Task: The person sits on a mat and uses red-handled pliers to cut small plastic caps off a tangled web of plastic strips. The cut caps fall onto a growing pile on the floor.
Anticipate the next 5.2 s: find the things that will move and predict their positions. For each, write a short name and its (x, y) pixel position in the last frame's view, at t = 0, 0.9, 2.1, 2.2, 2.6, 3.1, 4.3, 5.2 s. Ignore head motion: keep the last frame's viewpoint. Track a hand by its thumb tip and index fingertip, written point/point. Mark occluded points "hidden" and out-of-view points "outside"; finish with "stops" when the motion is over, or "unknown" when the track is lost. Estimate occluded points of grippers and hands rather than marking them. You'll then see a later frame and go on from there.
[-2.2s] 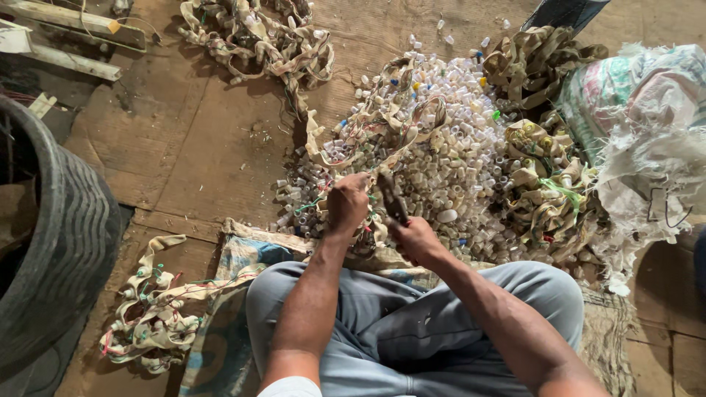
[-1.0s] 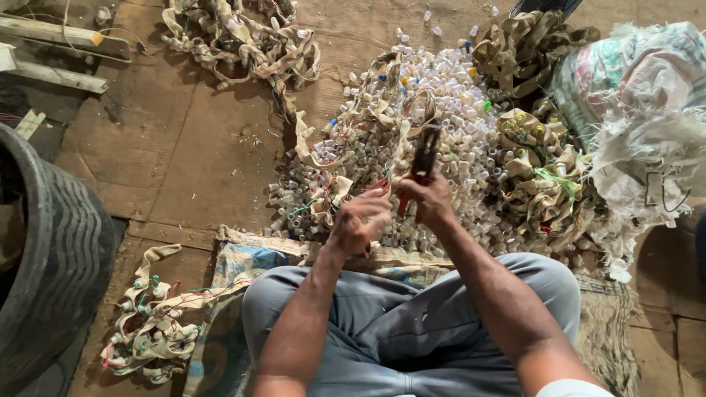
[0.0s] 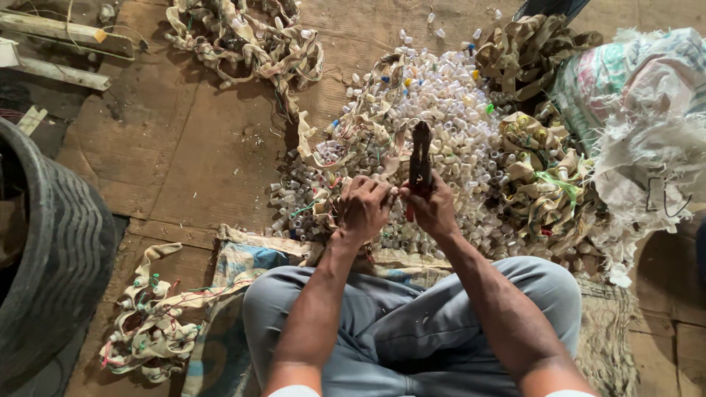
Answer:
red-handled pliers: (419, 174) (422, 175) (395, 203) (395, 204) (397, 204) (400, 204) (419, 192) (424, 184)
tangled beige strip with caps: (387, 185) (390, 189) (370, 173) (370, 173) (371, 172) (372, 173) (368, 180) (386, 183)
left hand: (391, 197)/(387, 187) (393, 201)/(390, 196) (370, 180)/(365, 172) (371, 179)/(365, 172) (373, 183)/(372, 175) (369, 183)/(374, 178) (355, 180)/(357, 175) (383, 195)/(387, 186)
right hand: (402, 189)/(410, 181) (402, 192)/(410, 182) (407, 227)/(393, 208) (408, 228)/(394, 208) (413, 227)/(399, 204) (406, 225)/(402, 205) (410, 192)/(406, 198) (405, 191)/(411, 182)

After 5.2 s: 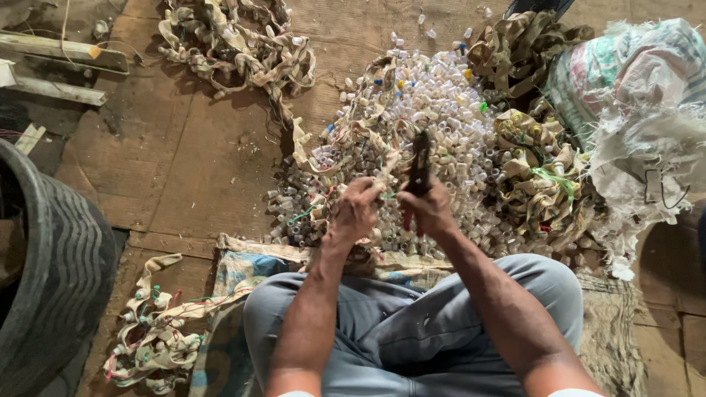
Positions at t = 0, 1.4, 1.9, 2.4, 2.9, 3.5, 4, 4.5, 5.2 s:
red-handled pliers: (418, 182) (398, 202) (389, 204) (385, 207) (383, 206) (385, 206) (384, 202) (381, 208) (379, 208)
tangled beige strip with caps: (381, 182) (364, 178) stops
left hand: (378, 194)/(382, 185) (361, 178)/(358, 176) (355, 177)/(352, 173) (362, 184)/(358, 185) (356, 185)/(356, 180) (351, 189)/(353, 177) (361, 180)/(358, 183) stops
right hand: (399, 189)/(405, 180) (394, 215)/(397, 221) (394, 227)/(393, 223) (397, 219)/(392, 223) (396, 234)/(382, 214) (386, 220)/(394, 223) (384, 224)/(385, 226) (387, 229)/(383, 218) (388, 228)/(386, 227)

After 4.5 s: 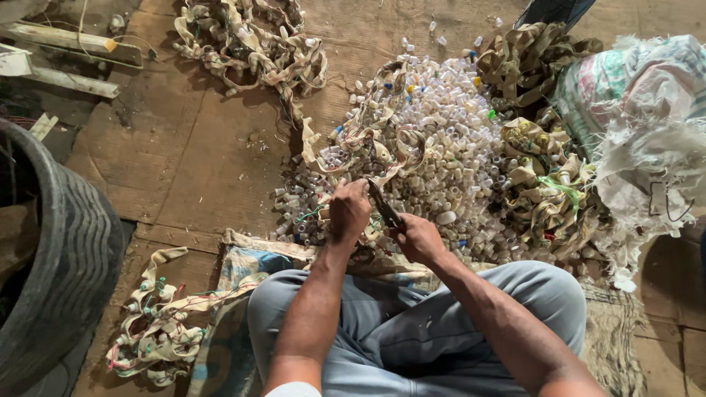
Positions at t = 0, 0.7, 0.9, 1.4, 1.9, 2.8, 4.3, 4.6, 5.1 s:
red-handled pliers: (387, 212) (385, 211) (386, 212) (384, 212) (399, 209) (411, 194) (399, 210) (401, 208) (426, 183)
left hand: (364, 188)/(365, 181) (365, 184)/(366, 182) (366, 183)/(365, 183) (364, 182)/(364, 182) (341, 180)/(341, 170) (358, 181)/(365, 183) (368, 182)/(365, 178) stops
right hand: (392, 233)/(389, 222) (394, 232)/(392, 230) (389, 239)/(393, 234) (393, 231)/(391, 221) (397, 220)/(401, 227) (393, 202)/(399, 195) (403, 221)/(398, 214) (403, 213)/(400, 223) (426, 208)/(423, 201)

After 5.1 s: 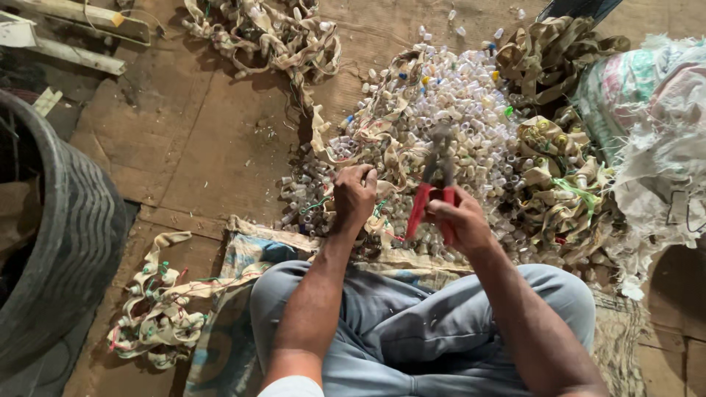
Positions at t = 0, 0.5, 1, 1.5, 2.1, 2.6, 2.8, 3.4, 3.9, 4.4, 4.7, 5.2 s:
red-handled pliers: (437, 180) (433, 160) (395, 206) (395, 205) (397, 204) (394, 202) (391, 203) (393, 201) (397, 201) (399, 205) (397, 205) (404, 204)
tangled beige strip with caps: (381, 183) (380, 185) (364, 176) (368, 178) (368, 178) (369, 178) (370, 178) (371, 179) (375, 180) stops
left hand: (373, 172)/(371, 170) (373, 173)/(370, 170) (352, 164)/(349, 161) (360, 169)/(356, 163) (356, 170)/(359, 161) (362, 173)/(361, 170) (363, 170)/(362, 166) (364, 172)/(363, 169) (370, 172)/(368, 171) stops
right hand: (435, 206)/(433, 198) (427, 203)/(416, 202) (397, 230)/(394, 217) (397, 228)/(399, 222) (400, 224)/(396, 220) (405, 224)/(400, 219) (396, 226)/(388, 217) (401, 222)/(403, 217) (404, 221)/(402, 220) (403, 223)/(407, 217) (404, 222)/(408, 221) (406, 214)/(418, 225)

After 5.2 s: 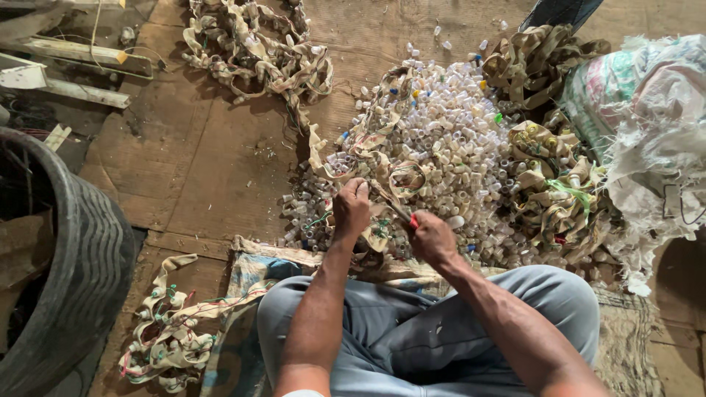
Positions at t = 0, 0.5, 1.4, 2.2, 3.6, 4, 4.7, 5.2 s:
red-handled pliers: (402, 212) (394, 213) (419, 248) (388, 196) (408, 197) (390, 217) (396, 212) (395, 211)
tangled beige strip with caps: (373, 192) (372, 190) (355, 197) (362, 208) (376, 193) (366, 189) stops
left hand: (362, 184)/(365, 185) (368, 181)/(368, 183) (340, 184)/(336, 184) (349, 191)/(346, 184) (367, 186)/(366, 184) (360, 184)/(357, 180) stops
right hand: (404, 221)/(417, 231) (396, 228)/(404, 249) (410, 261)/(420, 276) (378, 217)/(382, 201) (406, 214)/(404, 213) (395, 240)/(399, 243) (401, 233)/(409, 229) (399, 233)/(410, 231)

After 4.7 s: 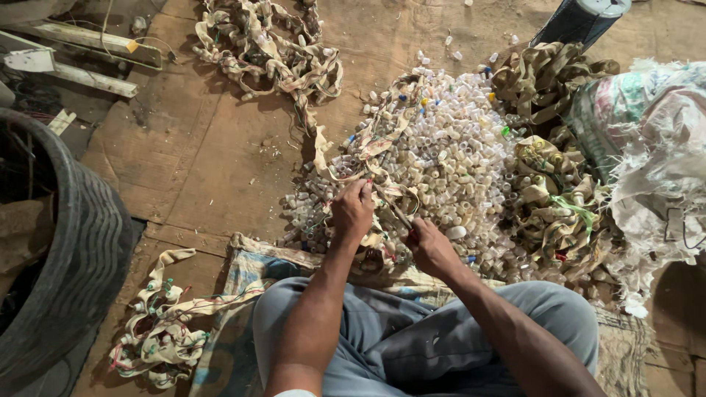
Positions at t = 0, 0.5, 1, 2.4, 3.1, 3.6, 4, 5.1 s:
red-handled pliers: (400, 215) (399, 214) (405, 214) (409, 197) (426, 183) (415, 198) (412, 216) (397, 214)
tangled beige strip with caps: (376, 189) (376, 189) (378, 190) (385, 201) (383, 195) (379, 196) stops
left hand: (367, 185)/(365, 180) (368, 186)/(367, 181) (369, 194)/(372, 186) (381, 213)/(380, 201) (384, 210)/(378, 203) (376, 194)/(378, 192) (368, 190)/(365, 184) (367, 197)/(373, 189)
right hand: (404, 237)/(412, 233) (402, 236)/(413, 235) (408, 233)/(419, 228) (399, 209)/(400, 207) (410, 201)/(415, 193) (412, 211)/(407, 202) (410, 230)/(412, 233) (398, 234)/(396, 223)

